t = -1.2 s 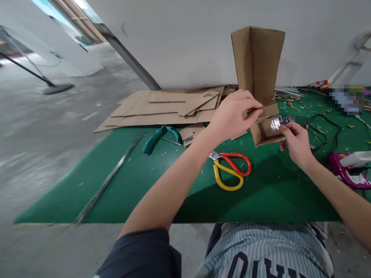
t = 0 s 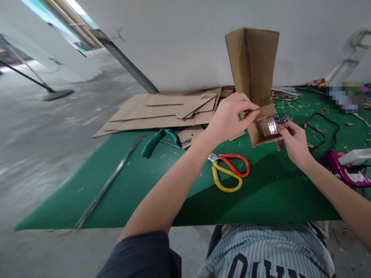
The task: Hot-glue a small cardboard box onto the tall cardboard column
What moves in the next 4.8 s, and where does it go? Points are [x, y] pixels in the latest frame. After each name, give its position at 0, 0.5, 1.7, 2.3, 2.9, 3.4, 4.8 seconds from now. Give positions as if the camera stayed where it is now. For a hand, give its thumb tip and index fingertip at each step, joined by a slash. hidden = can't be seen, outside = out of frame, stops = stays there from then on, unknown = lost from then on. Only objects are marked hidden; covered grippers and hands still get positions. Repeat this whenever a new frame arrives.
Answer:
small cardboard box: [263, 127] [264, 127] [263, 129] [276, 127] [275, 123] [267, 121] [246, 92]
left hand: [256, 111]/[259, 114] [257, 112]/[260, 115] [248, 114]/[258, 106] [265, 146]/[267, 89] [276, 141]/[263, 77] [270, 140]/[270, 84] [257, 114]/[216, 19]
right hand: [275, 125]/[279, 132] [276, 124]/[280, 133] [277, 124]/[280, 132] [277, 125]/[279, 124] [280, 124]/[281, 120] [277, 126]/[277, 122] [267, 142]/[266, 137]

